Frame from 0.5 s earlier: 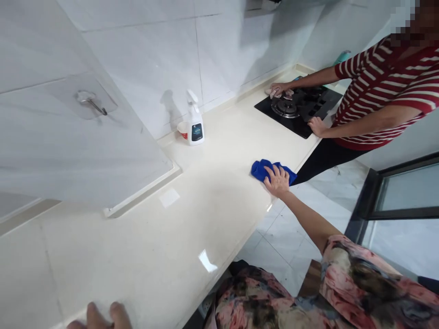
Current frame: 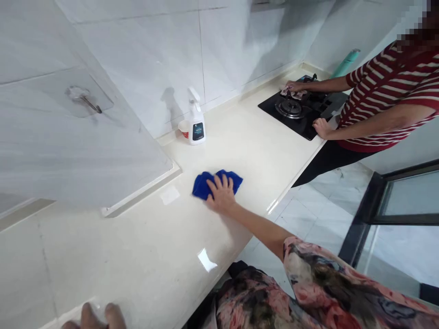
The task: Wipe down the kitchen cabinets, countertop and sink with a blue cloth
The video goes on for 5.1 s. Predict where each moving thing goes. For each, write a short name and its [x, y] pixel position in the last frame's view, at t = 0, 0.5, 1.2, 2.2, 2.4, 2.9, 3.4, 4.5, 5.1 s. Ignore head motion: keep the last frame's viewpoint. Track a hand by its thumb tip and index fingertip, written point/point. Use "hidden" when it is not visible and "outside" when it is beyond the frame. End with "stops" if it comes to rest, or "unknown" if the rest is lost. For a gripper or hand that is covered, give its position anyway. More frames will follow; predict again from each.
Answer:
blue cloth: [216, 185] [190, 240] [225, 226] stops
right hand: [208, 196]/[208, 181] [186, 262]/[176, 243] [218, 236]/[214, 221] [222, 234]/[217, 220] stops

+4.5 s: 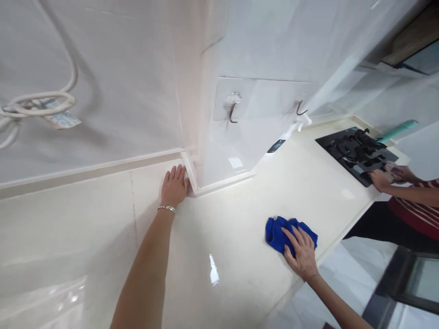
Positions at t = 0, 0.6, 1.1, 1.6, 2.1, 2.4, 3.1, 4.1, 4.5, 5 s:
blue cloth: [290, 235] [290, 235] [291, 236] [296, 234] [292, 235] [292, 236] [291, 244] [147, 262] [135, 201] [172, 176]
left hand: [187, 179]/[183, 168] [202, 217]/[194, 201] [235, 204]/[224, 191] [276, 250]/[279, 229] [158, 240]/[134, 228] [180, 232]/[159, 222] [284, 255]/[274, 236] [176, 252]/[153, 244] [159, 198]/[139, 189] [185, 180]/[181, 166]
right hand: [287, 244]/[283, 227] [285, 244]/[282, 228] [285, 243]/[281, 227] [285, 243]/[281, 227] [285, 242]/[281, 226] [285, 243]/[281, 226] [278, 244]/[275, 229] [278, 262]/[274, 246] stops

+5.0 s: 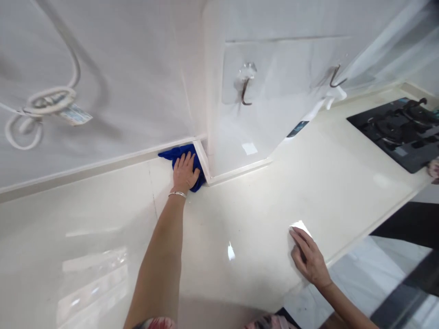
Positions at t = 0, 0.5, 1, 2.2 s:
blue cloth: [184, 165] [187, 202] [241, 218] [274, 188]
left hand: [197, 169]/[192, 155] [202, 210]/[193, 193] [257, 224]/[245, 206] [284, 194]/[277, 179]
right hand: [295, 248]/[291, 232] [300, 248]/[294, 235] [346, 261]/[333, 256] [384, 289]/[364, 280]

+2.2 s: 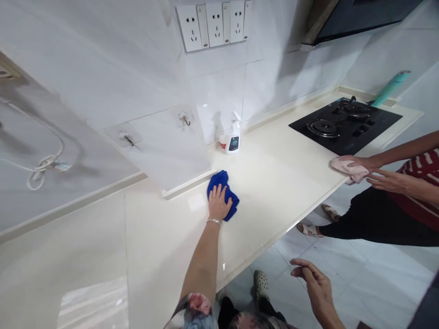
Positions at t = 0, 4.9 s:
blue cloth: [222, 195] outside
left hand: [230, 198]/[225, 186] outside

